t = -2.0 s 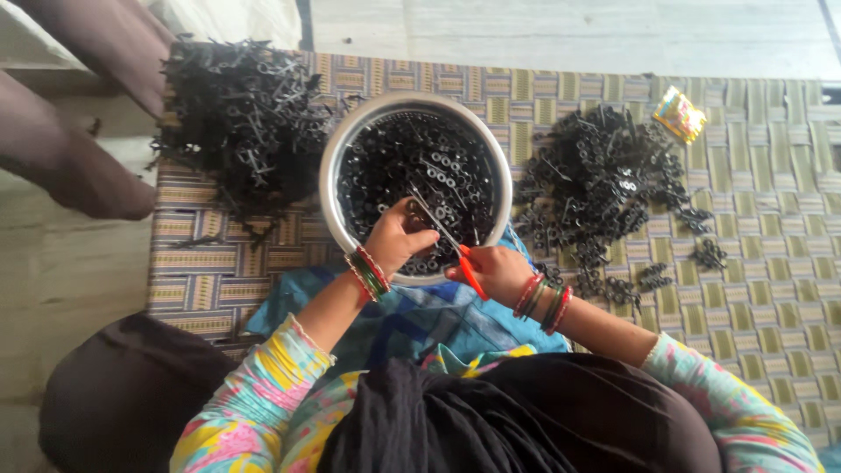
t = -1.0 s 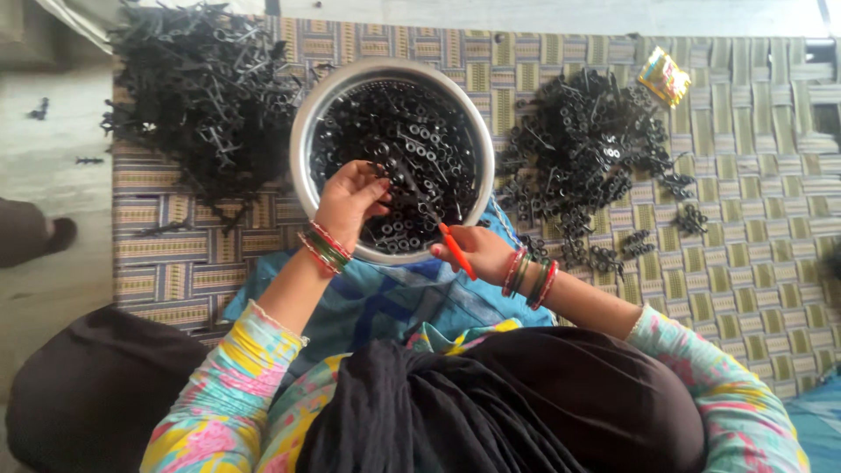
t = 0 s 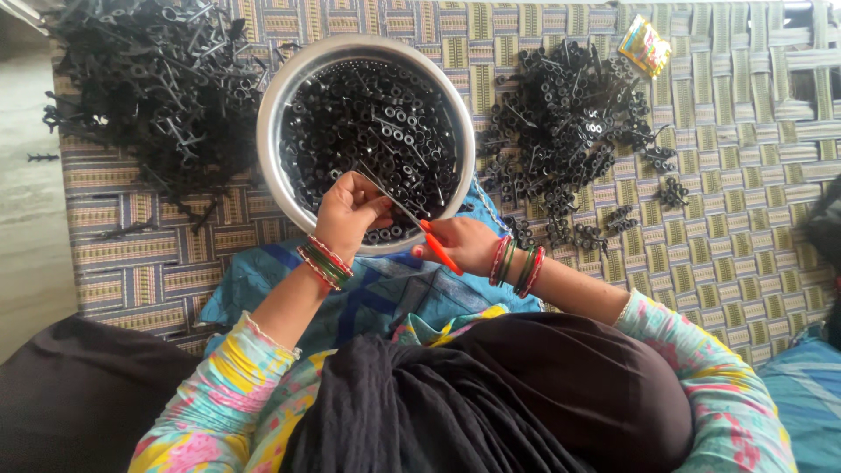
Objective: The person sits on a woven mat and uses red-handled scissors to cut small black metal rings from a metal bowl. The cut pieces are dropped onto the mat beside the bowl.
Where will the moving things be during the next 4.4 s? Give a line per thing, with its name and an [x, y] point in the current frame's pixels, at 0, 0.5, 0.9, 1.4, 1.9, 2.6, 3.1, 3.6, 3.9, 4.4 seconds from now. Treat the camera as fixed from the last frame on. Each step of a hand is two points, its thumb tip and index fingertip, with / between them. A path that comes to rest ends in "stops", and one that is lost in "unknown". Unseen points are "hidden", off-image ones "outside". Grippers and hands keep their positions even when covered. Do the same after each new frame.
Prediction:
red-handled scissors: [423, 226] [423, 233] [418, 229] [430, 211] [443, 207] [425, 225] stops
black ring cluster: [380, 201] [382, 202] [391, 220] hidden hidden hidden hidden hidden hidden hidden
black ring cluster: hidden hidden hidden hidden [338, 152] [379, 193] [376, 200] [379, 207] [384, 214] [368, 173]
left hand: [395, 190]/[385, 184] [397, 203]/[392, 188] [398, 220]/[396, 201] [283, 112]/[293, 111] [347, 149]/[340, 131] [393, 189]/[387, 173] [396, 200]/[390, 181] [402, 213]/[399, 188] [409, 221]/[408, 201] [376, 180]/[373, 173]
right hand: [414, 253]/[440, 250] [414, 248]/[431, 259] [413, 247]/[427, 263] [417, 219]/[429, 247] [432, 216]/[430, 236] [414, 250]/[441, 237] [417, 252]/[443, 251] [418, 254]/[439, 250] [417, 250]/[442, 247] [420, 245]/[434, 253]

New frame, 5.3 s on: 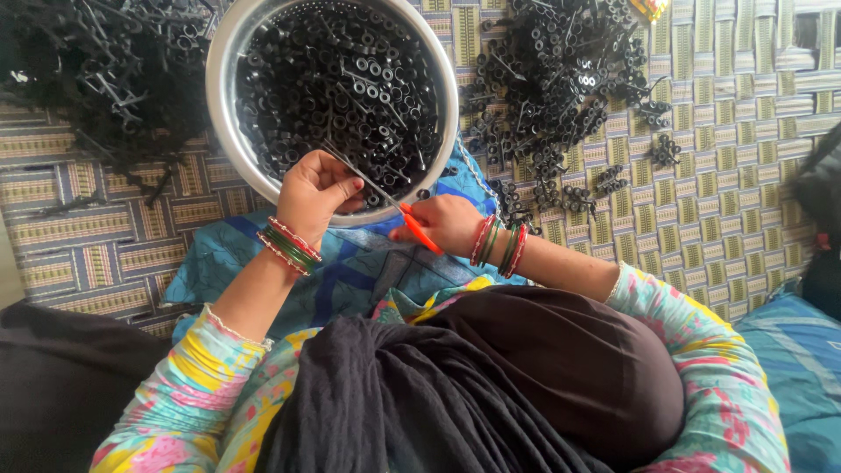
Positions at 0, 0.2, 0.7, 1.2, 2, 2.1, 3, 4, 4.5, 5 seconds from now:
red-handled scissors: [401, 209] [400, 207] [399, 205] [416, 179] [421, 171] [422, 166] [412, 186] [406, 195] [416, 180] [407, 193]
black ring cluster: hidden hidden hidden hidden hidden [344, 130] [358, 148] [367, 182] [344, 149] [360, 165]
left hand: [363, 170]/[354, 164] [366, 178]/[359, 166] [374, 195]/[370, 181] [256, 92]/[281, 97] [337, 127]/[365, 101] [348, 115]/[364, 102] [380, 159]/[370, 144] [384, 199]/[383, 177] [346, 156]/[346, 144] [367, 166]/[352, 155]
right hand: [393, 238]/[421, 236] [397, 226]/[414, 239] [396, 224]/[407, 238] [404, 188]/[417, 219] [409, 181]/[421, 214] [410, 178]/[422, 210] [404, 215]/[421, 195] [398, 224]/[422, 214] [404, 209]/[415, 204] [401, 229]/[417, 213]

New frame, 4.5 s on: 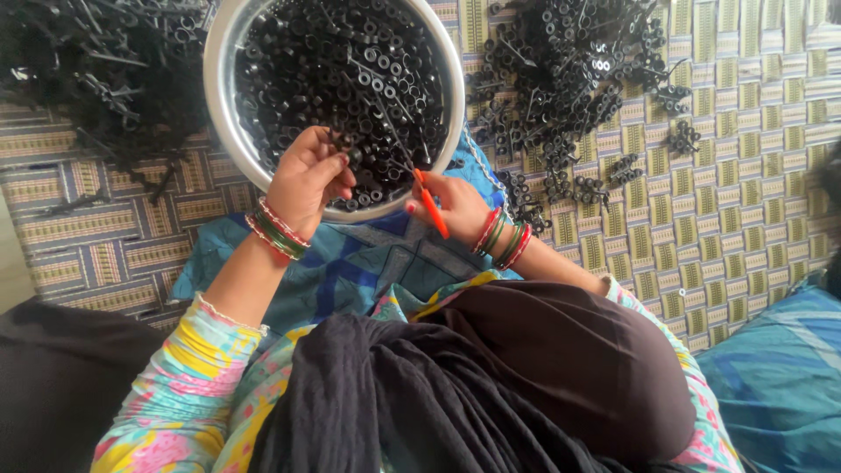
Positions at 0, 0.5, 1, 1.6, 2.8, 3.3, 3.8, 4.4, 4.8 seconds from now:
red-handled scissors: [418, 177] [409, 191] [404, 201] [438, 166] [407, 191] [408, 198] [414, 196] [403, 201] [403, 202]
black ring cluster: [342, 147] [359, 163] [357, 169] hidden hidden hidden hidden hidden hidden
black ring cluster: hidden hidden hidden hidden [351, 163] [357, 183] [343, 184] [360, 179] [370, 183]
left hand: [344, 154]/[344, 141] [366, 164]/[350, 154] [366, 173]/[351, 159] [368, 197]/[349, 160] [379, 171]/[367, 158] [381, 193]/[373, 170] [368, 193]/[376, 185] [371, 175]/[358, 167] [378, 186]/[366, 178]
right hand: [406, 207]/[418, 202] [402, 229]/[419, 211] [399, 232]/[415, 219] [421, 198]/[411, 159] [399, 227]/[420, 202] [403, 225]/[415, 205] [399, 223]/[417, 210] [400, 238]/[412, 210] [407, 238]/[415, 224]

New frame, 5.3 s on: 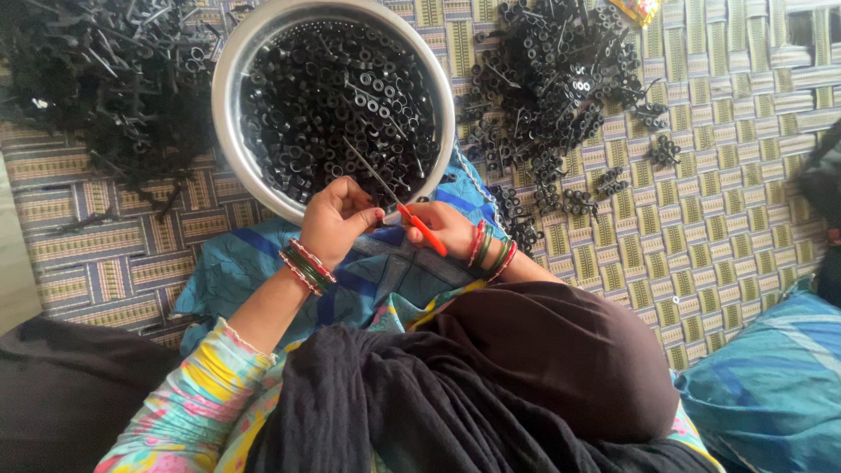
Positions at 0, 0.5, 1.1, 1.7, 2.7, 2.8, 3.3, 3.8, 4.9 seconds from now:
red-handled scissors: [399, 206] [418, 189] [424, 186] [419, 183] [403, 205] [403, 205] [402, 201] [409, 193] [400, 211]
black ring cluster: hidden hidden hidden hidden [350, 169] [347, 171] [351, 191] [344, 178] [365, 195]
left hand: [382, 206]/[369, 200] [245, 100]/[269, 104] [354, 196]/[356, 162] [321, 151]/[322, 142] [372, 184]/[360, 170] [372, 182]/[359, 169] [374, 201]/[371, 184] [352, 189]/[354, 172] [372, 198]/[365, 186]
right hand: [401, 237]/[409, 232] [409, 202]/[416, 222] [419, 200]/[422, 219] [411, 202]/[426, 193] [399, 228]/[408, 210] [400, 225]/[409, 210] [397, 228]/[407, 209] [401, 215]/[416, 225] [397, 241]/[410, 228]

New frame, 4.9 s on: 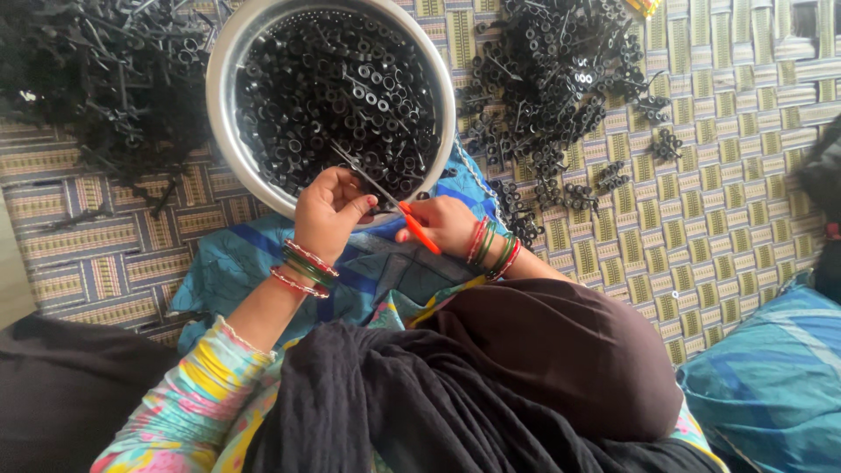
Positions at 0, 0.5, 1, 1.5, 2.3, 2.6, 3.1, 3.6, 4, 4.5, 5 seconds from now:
red-handled scissors: [401, 208] [406, 202] [426, 183] [435, 177] [464, 161] [458, 161] [476, 155] [467, 157] [450, 176] [433, 196] [355, 166]
black ring cluster: [365, 192] [347, 186] hidden hidden hidden hidden hidden hidden hidden hidden hidden
left hand: [373, 195]/[365, 183] [352, 191]/[350, 175] [353, 33]/outside [332, 136]/[358, 109] [393, 98]/[378, 65] [391, 127]/[394, 89] [378, 117]/[388, 98] [378, 183]/[385, 150] [189, 122]/[152, 91] [117, 239]/[100, 222] [139, 314]/[116, 286]
right hand: [398, 238]/[411, 225] [396, 228]/[410, 230] [414, 193]/[421, 218] [428, 189]/[430, 214] [458, 169]/[448, 198] [451, 169]/[439, 194] [464, 162]/[446, 177] [453, 162]/[437, 178] [441, 172]/[423, 185] [407, 208]/[409, 213] [342, 213]/[341, 201]

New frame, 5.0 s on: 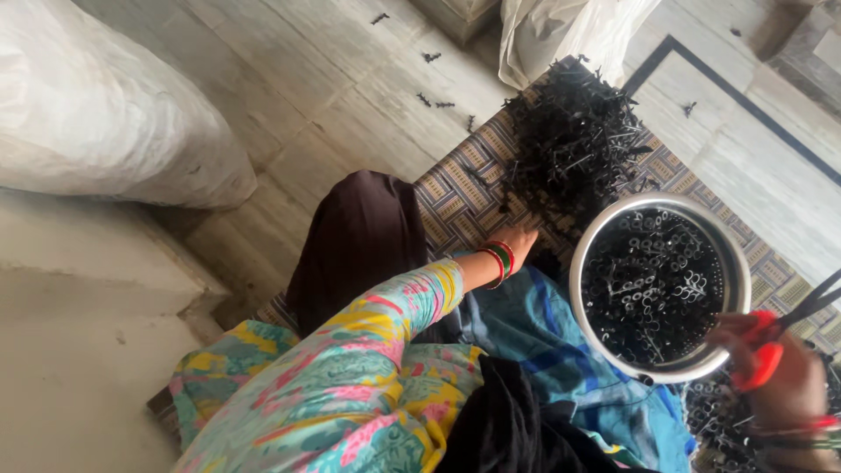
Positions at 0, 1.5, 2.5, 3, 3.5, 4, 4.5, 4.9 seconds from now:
red-handled scissors: [775, 328] [767, 347] [711, 364] [729, 376] [739, 372] [695, 366] [692, 363] [701, 360]
black ring cluster: hidden [713, 326] [705, 316] [696, 334] [731, 315] [712, 324] [707, 332] [709, 338]
left hand: [524, 249]/[537, 229] [721, 336]/[731, 326] [708, 340]/[721, 321] [697, 355]/[711, 344] [729, 324]/[739, 317] [723, 330]/[726, 319] [714, 338]/[717, 324] [702, 344]/[722, 326]
right hand: [721, 337]/[718, 330] [734, 331]/[728, 336] [710, 375]/[704, 363] [722, 379]/[720, 363] [724, 372]/[717, 376] [679, 372]/[681, 363] [676, 366]/[681, 375] [688, 367]/[681, 380]

